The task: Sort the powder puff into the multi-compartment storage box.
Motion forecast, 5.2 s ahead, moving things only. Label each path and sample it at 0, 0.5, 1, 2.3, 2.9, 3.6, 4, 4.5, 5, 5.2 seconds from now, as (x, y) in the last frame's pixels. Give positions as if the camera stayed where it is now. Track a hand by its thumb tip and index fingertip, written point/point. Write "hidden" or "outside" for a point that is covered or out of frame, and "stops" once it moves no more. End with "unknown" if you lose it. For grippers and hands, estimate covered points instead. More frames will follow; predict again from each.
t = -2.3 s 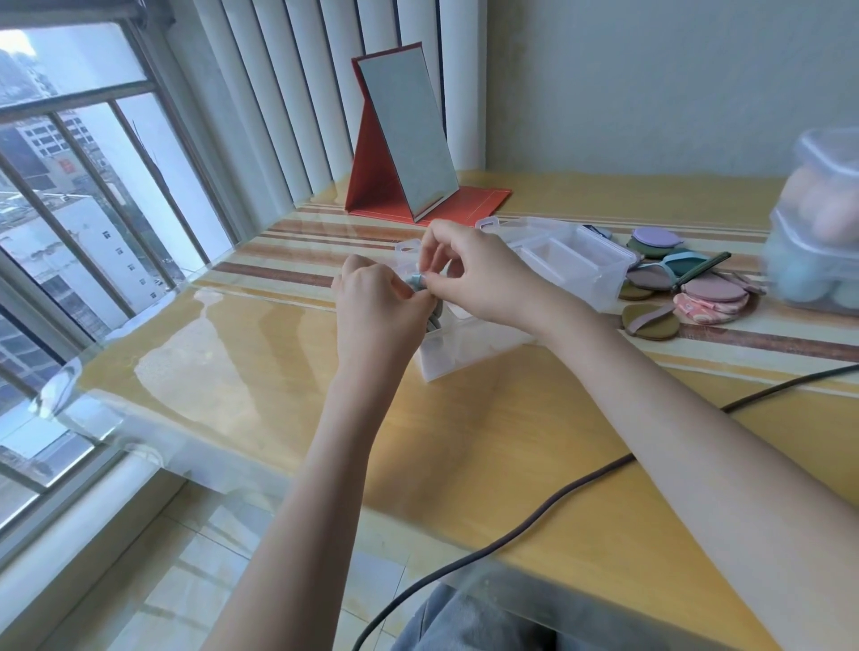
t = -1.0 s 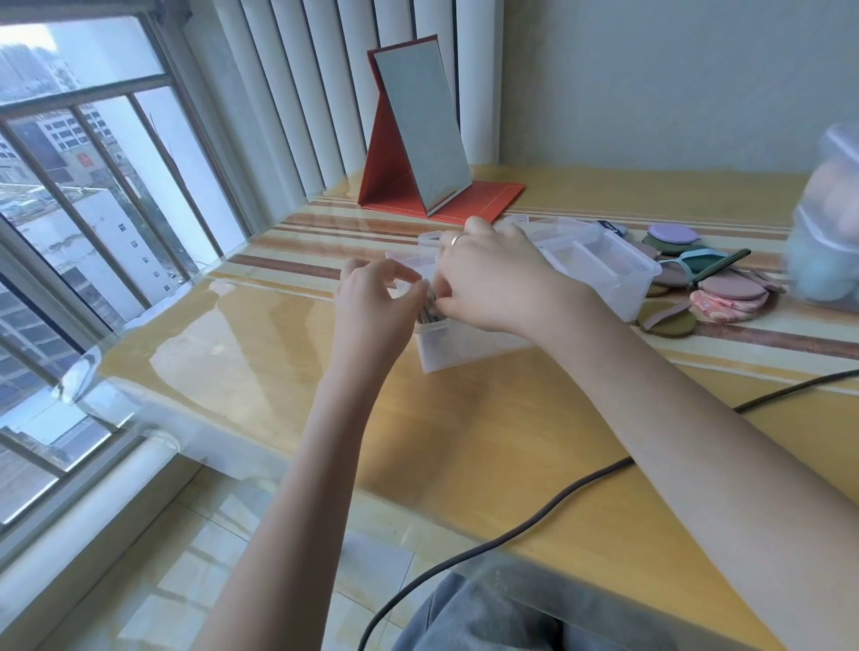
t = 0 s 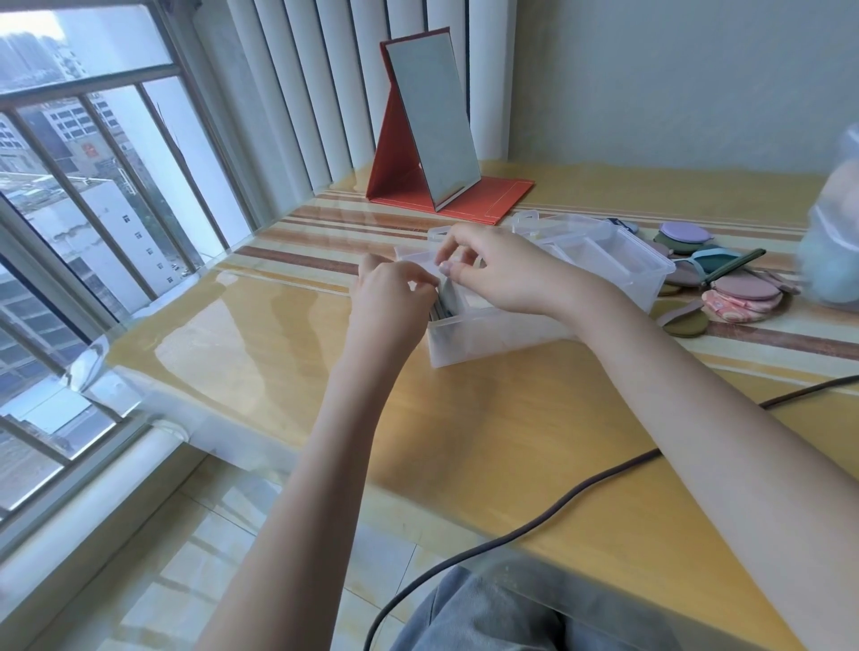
gray-green powder puff: (442, 303) (445, 304) (441, 304) hidden (409, 303) stops
dark green powder puff: (735, 263) (735, 263) (735, 263) (735, 263) (724, 269) (689, 259) (663, 254) hidden hidden hidden
teal powder puff with ribbon: (715, 259) (715, 259) (715, 259) (715, 259) (715, 259) (715, 259) (720, 244) (645, 257) stops
lavender powder puff: (685, 232) (685, 232) (685, 232) (685, 232) (685, 232) (685, 232) (685, 232) (690, 226) (680, 231) (702, 216)
left hand: (421, 279)/(433, 270) (405, 268)/(418, 264) (405, 272)/(417, 266) (394, 251)/(411, 238) (689, 296)/(690, 277) (690, 267)/(685, 251) (645, 263)/(654, 222) (645, 267)/(654, 237) (647, 261)/(641, 223) (646, 261)/(641, 227)
right hand: (437, 264)/(436, 269) (434, 281)/(441, 290) (432, 272)/(443, 277) (458, 281)/(430, 259) (739, 278)/(715, 256) (757, 236)/(735, 233) (699, 249)/(719, 228) (691, 227)/(683, 212) (672, 236)/(662, 223) (695, 211)/(692, 208)

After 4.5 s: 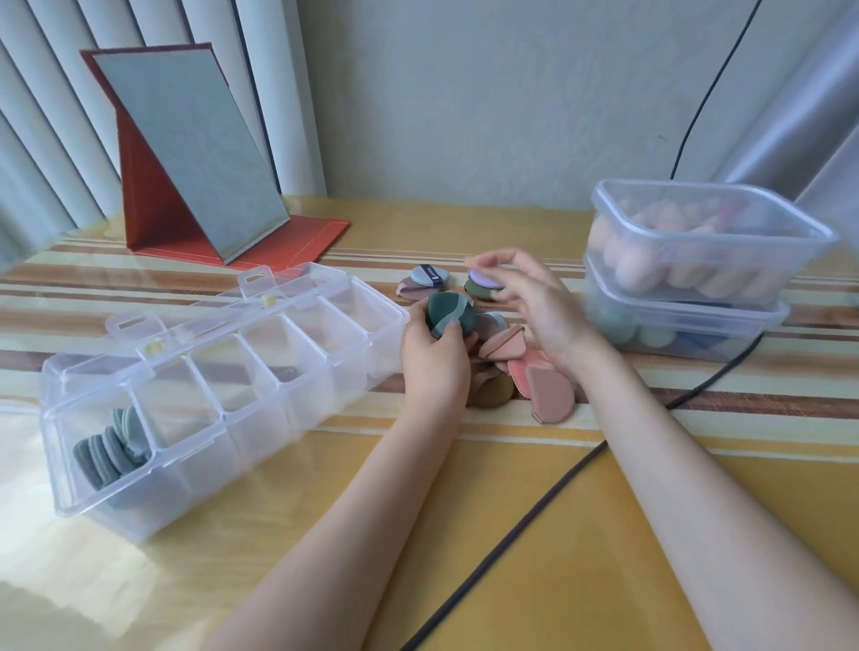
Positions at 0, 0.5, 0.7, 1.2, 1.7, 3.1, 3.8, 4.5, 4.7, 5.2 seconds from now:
dark green powder puff: hidden hidden hidden hidden hidden hidden hidden hidden (139, 360) (143, 400)
teal powder puff with ribbon: (450, 314) (451, 314) (450, 313) (450, 314) (450, 285) (62, 375) (20, 368) (63, 370) (74, 482) (74, 482)
moss green powder puff: (479, 290) (482, 288) (488, 284) (489, 306) (467, 243) hidden hidden hidden (142, 319) (139, 320)
lavender powder puff: (486, 279) (486, 277) (499, 264) (497, 283) (495, 304) stops
left hand: (450, 326)/(452, 295) (451, 320)/(439, 280) (450, 320)/(440, 284) (450, 319)/(438, 284) (449, 297)/(435, 243) (124, 331)/(128, 329) (61, 311)/(139, 319) (123, 321)/(142, 340) (107, 335)/(124, 344) (93, 325)/(117, 330)
right hand: (485, 283)/(477, 267) (479, 283)/(470, 269) (493, 258)/(491, 255) (475, 283)/(492, 288) (456, 211)/(455, 207) (149, 320)/(163, 352) (151, 319)/(173, 312) (175, 280)/(171, 292) (160, 315)/(160, 320) (120, 408)/(125, 368)

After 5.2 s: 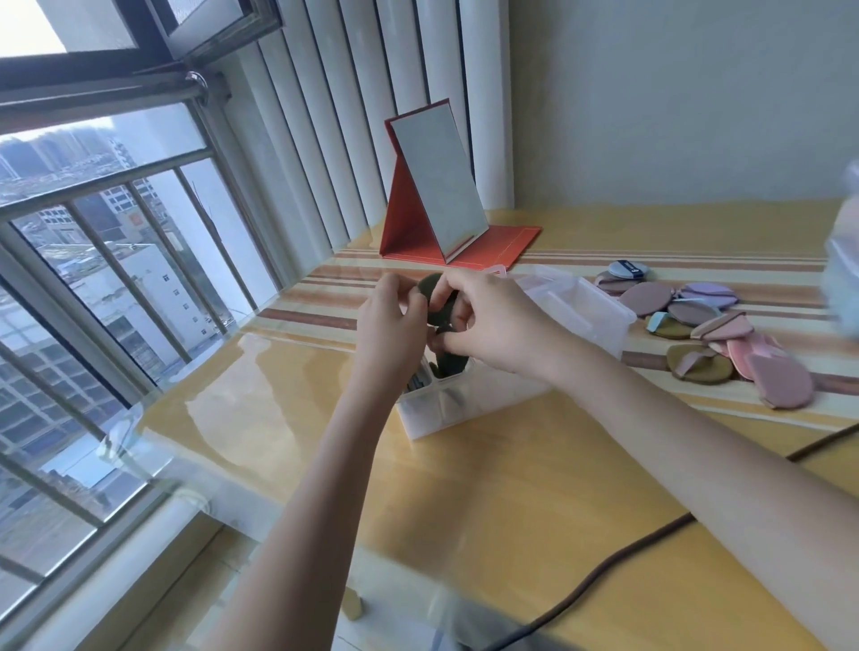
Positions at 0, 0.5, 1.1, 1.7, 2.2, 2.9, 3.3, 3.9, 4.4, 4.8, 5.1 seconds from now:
dark green powder puff: (446, 336) (446, 356) (442, 364) stops
moss green powder puff: (432, 289) (427, 284) (444, 296) (447, 318) (443, 361) (443, 361) (446, 355) (437, 369) stops
left hand: (409, 291)/(420, 294) (396, 283)/(402, 287) (410, 286)/(424, 295) (410, 296)/(422, 300) (399, 299)/(413, 305) (402, 318)/(421, 319) (401, 316)/(422, 321) (400, 318)/(421, 322) (401, 320)/(424, 321) (422, 287)/(452, 286) (666, 300)/(683, 298)
right hand: (430, 340)/(434, 315) (442, 335)/(425, 326) (441, 292)/(463, 276) (438, 320)/(445, 317) (436, 327)/(442, 347) (447, 354)/(422, 350) (436, 373)/(437, 370) (431, 320)/(428, 323) (431, 321)/(443, 349) (489, 265)/(481, 287) (694, 278)/(678, 279)

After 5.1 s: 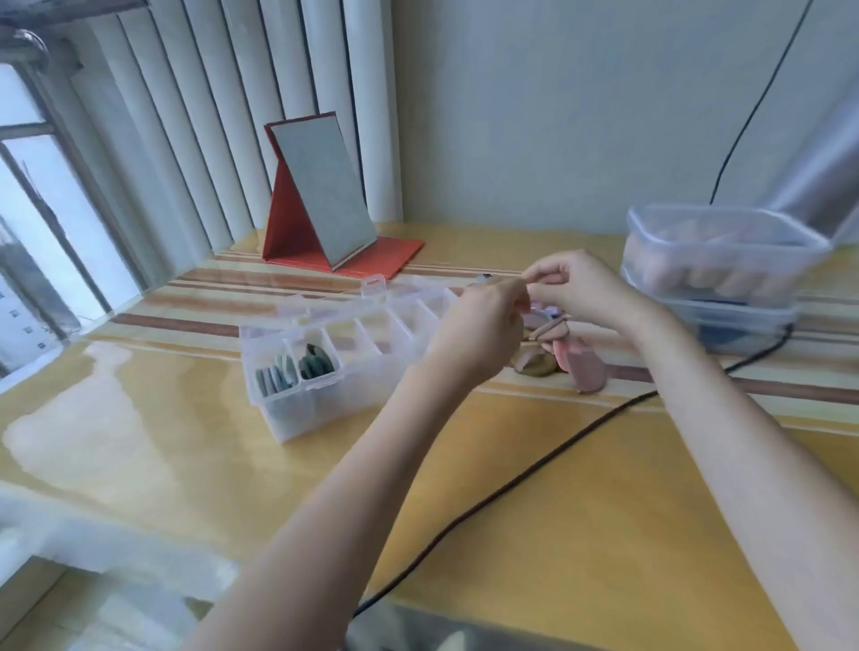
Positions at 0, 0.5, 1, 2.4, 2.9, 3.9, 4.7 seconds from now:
clear multi-compartment storage box: (352, 360) (352, 360) (352, 360) (352, 360) (352, 360) (355, 357) (394, 383)
small dusty pink powder puff: (550, 329) (546, 331) (525, 307) hidden hidden hidden hidden
mauve pink teardrop powder puff: (587, 369) (587, 369) (587, 369) hidden (542, 320) (473, 249) (362, 336)
pink powder puff with white band: (562, 352) (562, 352) (562, 352) (562, 307) (541, 303) (463, 231) (350, 285)
pink and white marbled powder puff: hidden hidden (550, 339) (521, 317) (501, 296) (448, 241) hidden
left hand: (504, 306)/(518, 305) (556, 350)/(544, 335) (521, 316)/(521, 311) (537, 315)/(531, 329) (518, 300)/(538, 297) (468, 236)/(457, 233) (353, 276)/(346, 279)
right hand: (529, 289)/(515, 289) (555, 337)/(539, 325) (562, 289)/(561, 294) (536, 303)/(547, 307) (529, 300)/(532, 307) (532, 310)/(520, 318) (365, 333)/(365, 321)

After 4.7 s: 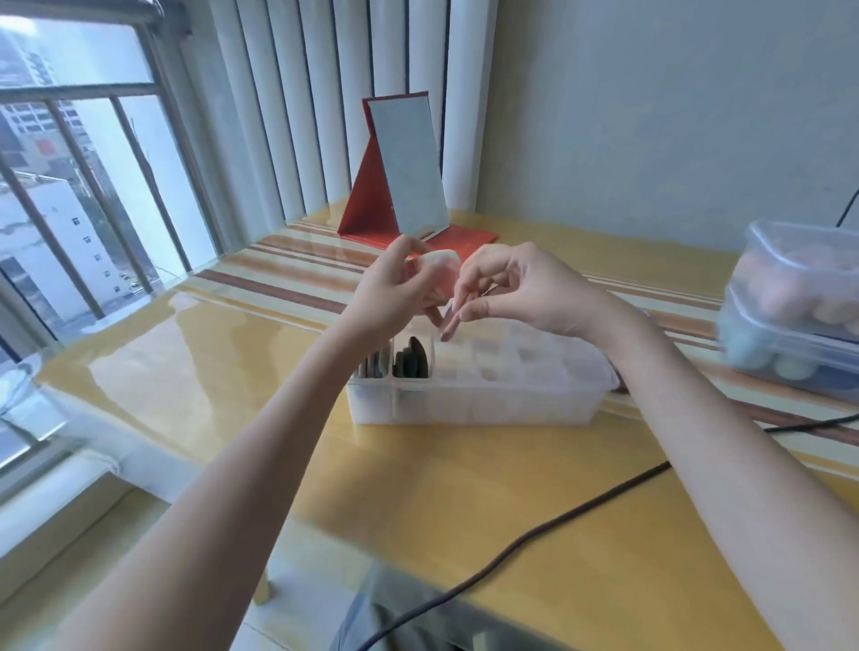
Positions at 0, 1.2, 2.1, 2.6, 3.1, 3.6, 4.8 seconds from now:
mauve pink teardrop powder puff: (451, 323) (441, 364) stops
pink powder puff with white band: (438, 270) (450, 267) (451, 359) (449, 367) stops
pink and white marbled powder puff: hidden hidden (434, 273) (440, 274) (445, 276) (446, 275) (460, 368)
left hand: (443, 261)/(433, 263) (442, 267)/(448, 256) (435, 296)/(452, 258) (443, 298)/(451, 254) (455, 303)/(464, 259) (456, 297)/(461, 251) (430, 302)/(457, 264)
right hand: (452, 321)/(455, 309) (453, 287)/(476, 281) (455, 347)/(444, 348) (462, 279)/(473, 263) (451, 284)/(470, 282) (450, 288)/(474, 284) (475, 264)/(483, 245)

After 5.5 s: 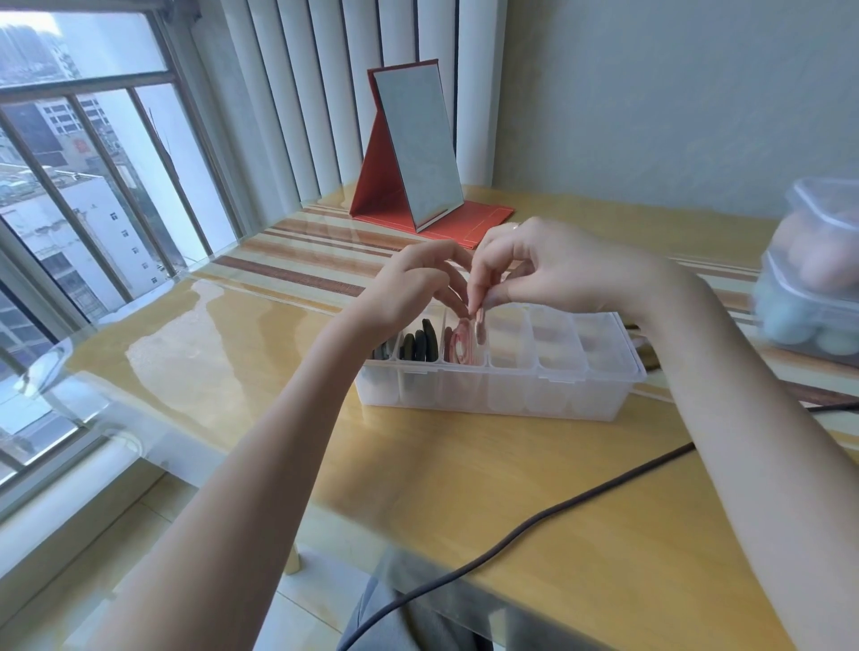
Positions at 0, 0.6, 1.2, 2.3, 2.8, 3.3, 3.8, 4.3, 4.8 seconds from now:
small dusty pink powder puff: (481, 323) (474, 353) (480, 350) (478, 351) (472, 342) stops
olive powder puff with mauve ribbon: hidden hidden (649, 352) (649, 352) (649, 352) (649, 352) (649, 352) (672, 328) (696, 303)
left hand: (433, 294)/(476, 276) (433, 296)/(471, 281) (426, 294)/(465, 280) (429, 296)/(467, 283) (432, 297)/(466, 284) (409, 317)/(454, 300) (439, 258)/(469, 264) (648, 345)/(641, 323) (653, 280)/(655, 277)
right hand: (476, 308)/(469, 313) (467, 351)/(462, 353) (453, 319)/(450, 319) (465, 355)/(458, 348) (458, 342)/(465, 338) (560, 257)/(564, 255) (612, 315)/(598, 299) (613, 310)/(610, 309) (641, 278)/(621, 271)

